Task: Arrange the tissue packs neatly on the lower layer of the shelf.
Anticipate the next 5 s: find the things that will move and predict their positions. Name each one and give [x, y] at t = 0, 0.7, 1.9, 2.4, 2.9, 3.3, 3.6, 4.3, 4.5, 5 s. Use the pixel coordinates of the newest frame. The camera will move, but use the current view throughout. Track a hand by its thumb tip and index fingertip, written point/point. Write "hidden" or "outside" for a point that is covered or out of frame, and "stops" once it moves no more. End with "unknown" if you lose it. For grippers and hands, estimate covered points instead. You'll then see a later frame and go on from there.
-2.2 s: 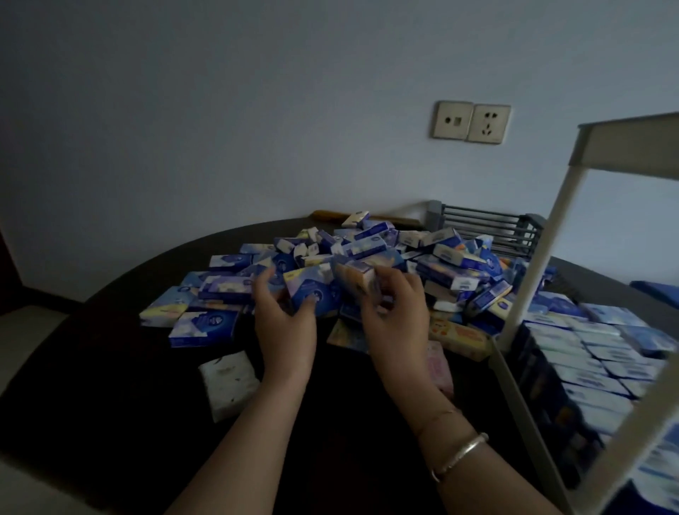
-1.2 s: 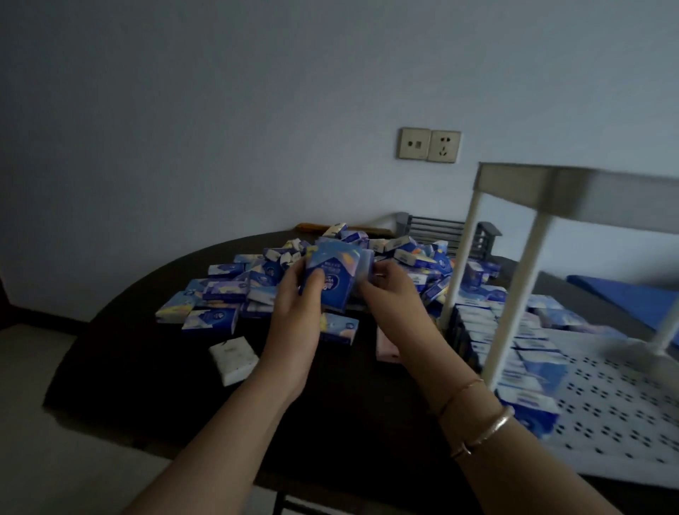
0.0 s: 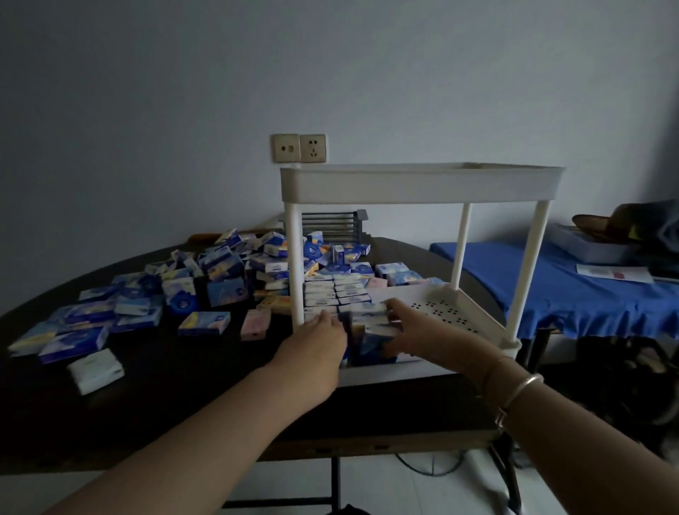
stack of blue and lilac tissue packs: hidden hidden [182, 290] [185, 280] [192, 284] [179, 283] [163, 283] [383, 310] [413, 295] [384, 291]
left hand: [320, 362]/[338, 321] [319, 352]/[343, 304] [185, 293]/[166, 276] [173, 271]/[174, 274] [184, 273]/[173, 261] [175, 270]/[169, 259] [166, 263]/[151, 252] [380, 282]/[366, 271] [398, 260]/[396, 267] [355, 284]/[351, 267]
right hand: [382, 355]/[374, 317] [370, 346]/[383, 305] [219, 298]/[215, 269] [199, 273]/[210, 260] [254, 284]/[258, 255] [211, 281]/[201, 254] [186, 295]/[165, 268] [383, 330]/[364, 305] [419, 315]/[410, 290] [391, 310]/[391, 284]

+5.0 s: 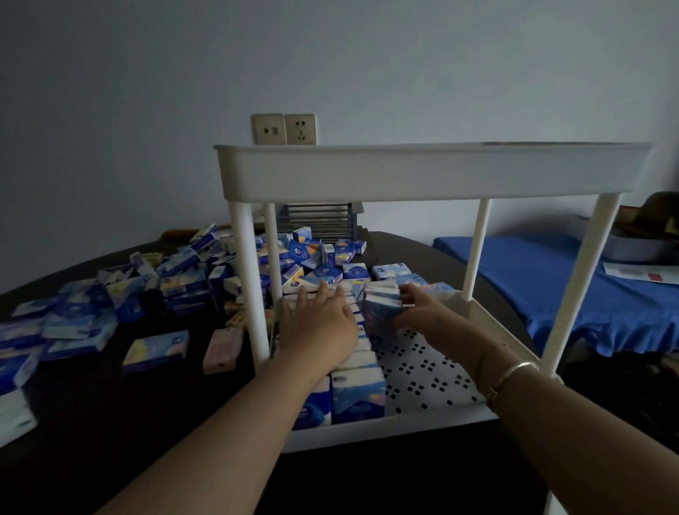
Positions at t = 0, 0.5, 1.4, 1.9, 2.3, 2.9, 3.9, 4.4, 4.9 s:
stack of blue and cream tissue packs: hidden hidden hidden [167, 345] [121, 321] [93, 324] [73, 361] [210, 363] [428, 343]
left hand: [345, 299]/[340, 275] [346, 300]/[341, 282] [206, 365]/[219, 380] [171, 355]/[157, 320] [116, 310]/[108, 301] [82, 299]/[57, 316] [43, 314]/[118, 319] [199, 360]/[249, 305] [424, 299]/[372, 305]
right hand: [390, 328]/[390, 294] [375, 322]/[389, 284] [292, 370]/[251, 347] [182, 345]/[179, 317] [183, 296]/[182, 262] [90, 317]/[104, 319] [94, 406]/[30, 393] [256, 383]/[282, 334] [442, 379]/[391, 343]

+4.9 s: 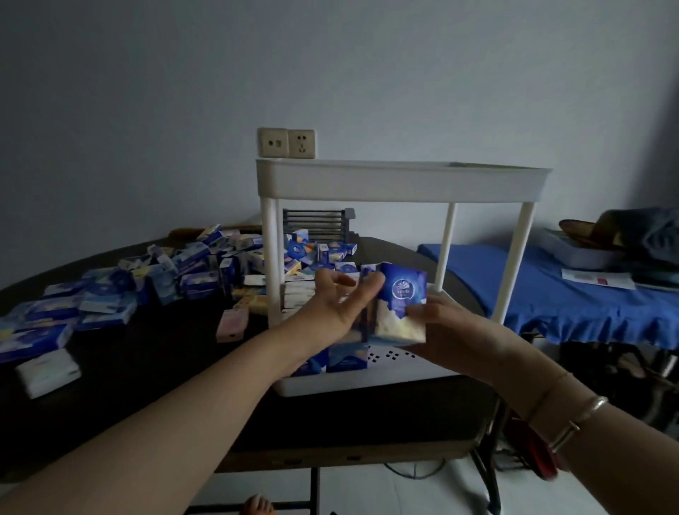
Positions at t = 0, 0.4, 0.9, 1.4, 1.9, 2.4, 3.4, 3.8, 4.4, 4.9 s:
stack of blue and cream tissue packs: [396, 304] [385, 308] [370, 310] stops
stack of blue and purple tissue packs: hidden hidden hidden hidden hidden hidden [125, 282] [142, 295] [129, 286] [180, 303]
left hand: [393, 271]/[357, 281] [349, 294]/[345, 276] [349, 295]/[346, 276] [353, 277]/[354, 255] [185, 303]/[198, 303] [139, 300]/[137, 286] [144, 275]/[122, 268] [159, 289]/[140, 276] [142, 277]/[119, 266] [190, 283]/[187, 221]
right hand: [400, 319]/[371, 307] [392, 328]/[384, 295] [373, 333]/[359, 317] [402, 308]/[392, 268] [237, 306]/[215, 287] [190, 298]/[190, 282] [182, 276]/[177, 264] [188, 295]/[187, 278] [161, 298]/[164, 268] [190, 291]/[212, 291]

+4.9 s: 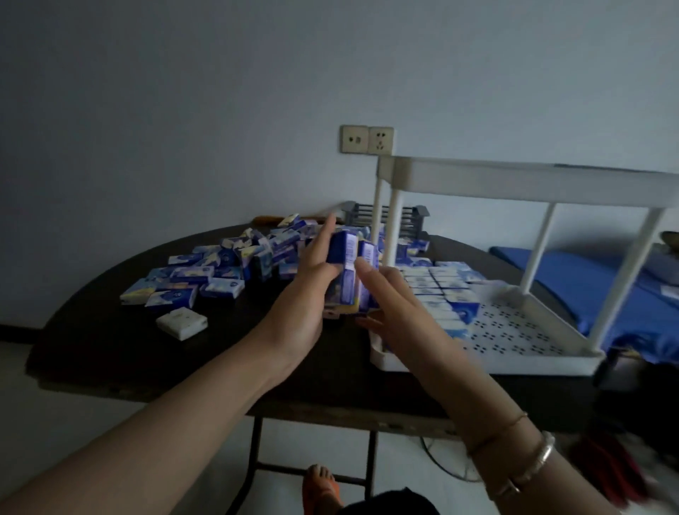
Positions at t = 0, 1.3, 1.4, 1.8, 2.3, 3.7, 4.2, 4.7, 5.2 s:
stack of blue and purple tissue packs: [349, 274] [495, 330] [485, 333] stops
left hand: [338, 260]/[337, 207] [456, 349]/[439, 290] [454, 351]/[439, 290] [456, 348]/[446, 285] [318, 304]/[329, 306] [222, 234]/[251, 259] [258, 254]/[246, 253] [282, 285]/[258, 255] [257, 261]/[259, 273]
right hand: [354, 265]/[348, 269] [498, 352]/[489, 343] [490, 348]/[484, 348] [512, 336]/[501, 313] [355, 298]/[341, 285] [256, 268]/[260, 257] [302, 271]/[310, 270] [300, 281]/[311, 264] [292, 266]/[293, 260]

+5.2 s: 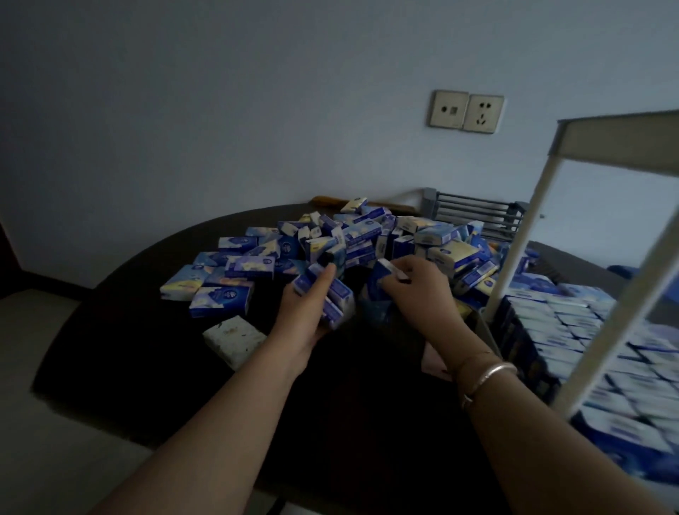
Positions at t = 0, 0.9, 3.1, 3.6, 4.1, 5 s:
stack of blue and white tissue packs: [326, 295] outside [659, 341] outside stops
left hand: [340, 264]/[337, 278] outside [666, 340]/[624, 307] outside [383, 338]/[398, 331] [278, 280]/[269, 252]
right hand: [385, 275]/[384, 265] outside [662, 368]/[649, 351] outside [516, 362]/[489, 340] [322, 262]/[317, 228]

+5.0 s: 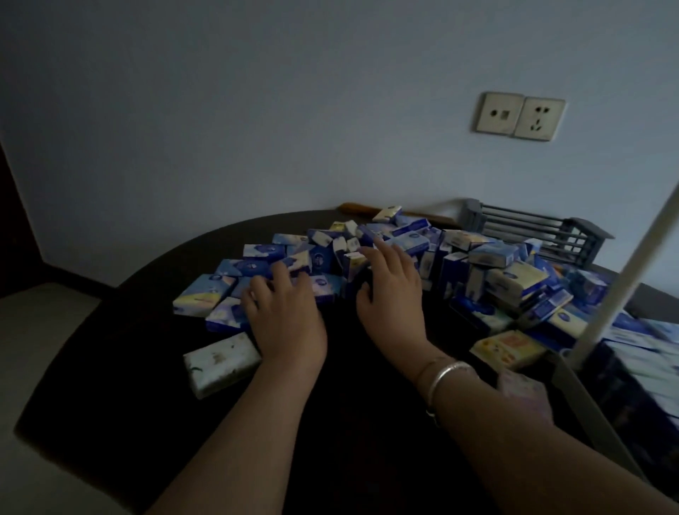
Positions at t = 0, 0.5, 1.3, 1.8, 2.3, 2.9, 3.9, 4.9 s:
stack of blue and yellow tissue packs: hidden [327, 303] [367, 306] [417, 332] hidden outside outside hidden
left hand: [311, 300]/[302, 266] [328, 277]/[313, 252] [357, 283]/[350, 271] [405, 303]/[391, 311] unknown
right hand: [365, 282]/[360, 241] [371, 268]/[375, 255] [498, 303]/[526, 270] [483, 305]/[466, 256] unknown

